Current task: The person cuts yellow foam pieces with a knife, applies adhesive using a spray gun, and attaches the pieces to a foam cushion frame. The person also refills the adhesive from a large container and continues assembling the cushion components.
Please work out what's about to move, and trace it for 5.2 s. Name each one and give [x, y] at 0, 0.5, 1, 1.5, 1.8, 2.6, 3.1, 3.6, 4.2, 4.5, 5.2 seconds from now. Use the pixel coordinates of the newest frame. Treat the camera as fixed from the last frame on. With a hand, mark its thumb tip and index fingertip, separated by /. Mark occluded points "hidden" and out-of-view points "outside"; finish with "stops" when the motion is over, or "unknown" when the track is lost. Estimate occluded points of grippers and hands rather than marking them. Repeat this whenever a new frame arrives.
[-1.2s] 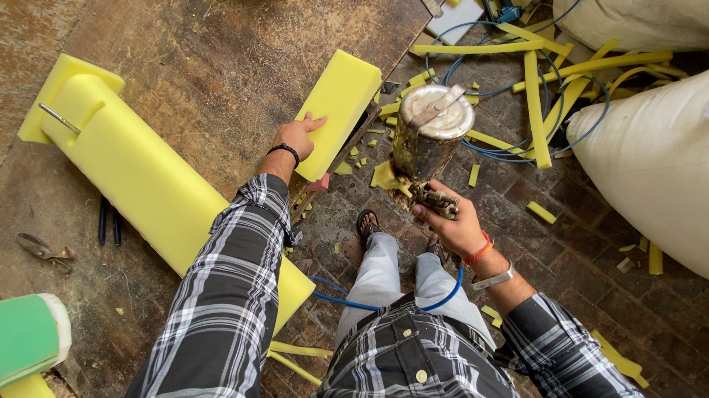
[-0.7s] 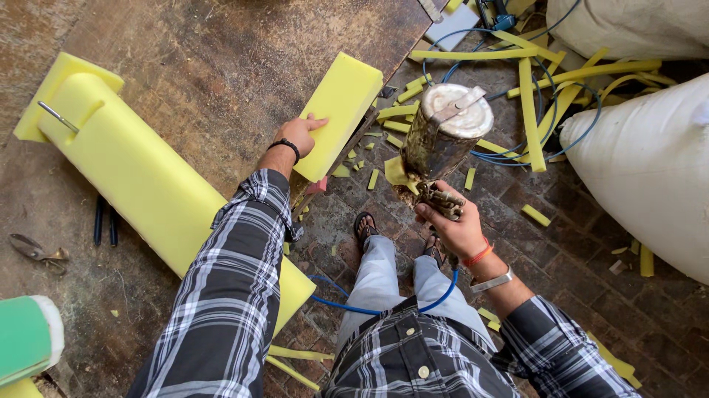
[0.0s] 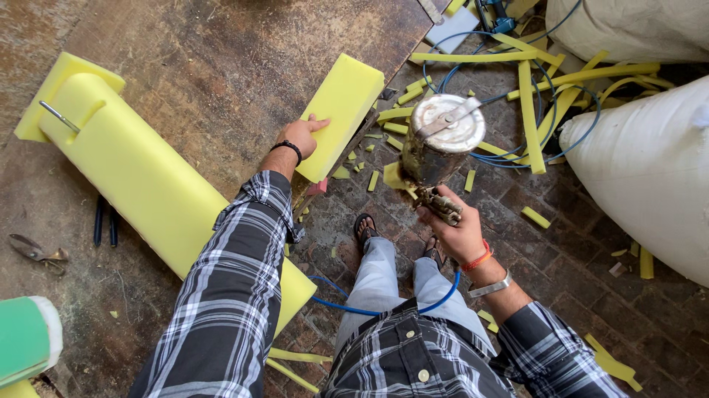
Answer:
metal adhesive spray gun with cup: [438, 149] [488, 117] [384, 93] [50, 287] [55, 325] [60, 318] [60, 346] stops
stack of rectangular yellow foam pieces: [340, 116] [338, 111] [328, 100] [328, 100] [328, 100] [328, 100] [328, 100] [328, 100] [333, 109] [347, 97] [330, 30]
left hand: [307, 134]/[328, 120] [309, 133]/[329, 112] [348, 188]/[336, 152] [173, 309]/[107, 319] [118, 350]/[90, 352] [114, 333]/[106, 329] [121, 343]/[79, 353] [231, 209]/[220, 182] [325, 132]/[299, 125] [328, 120]/[319, 123] [306, 81]/[315, 83]
right hand: [422, 212]/[426, 191] [451, 181]/[462, 162] [379, 171]/[386, 130] [125, 359]/[97, 294] outside/[95, 364] [158, 350]/[158, 323] [145, 335]/[140, 314] [317, 215]/[318, 201] [434, 185]/[427, 183] [421, 156]/[411, 157] [370, 16]/[343, 29]

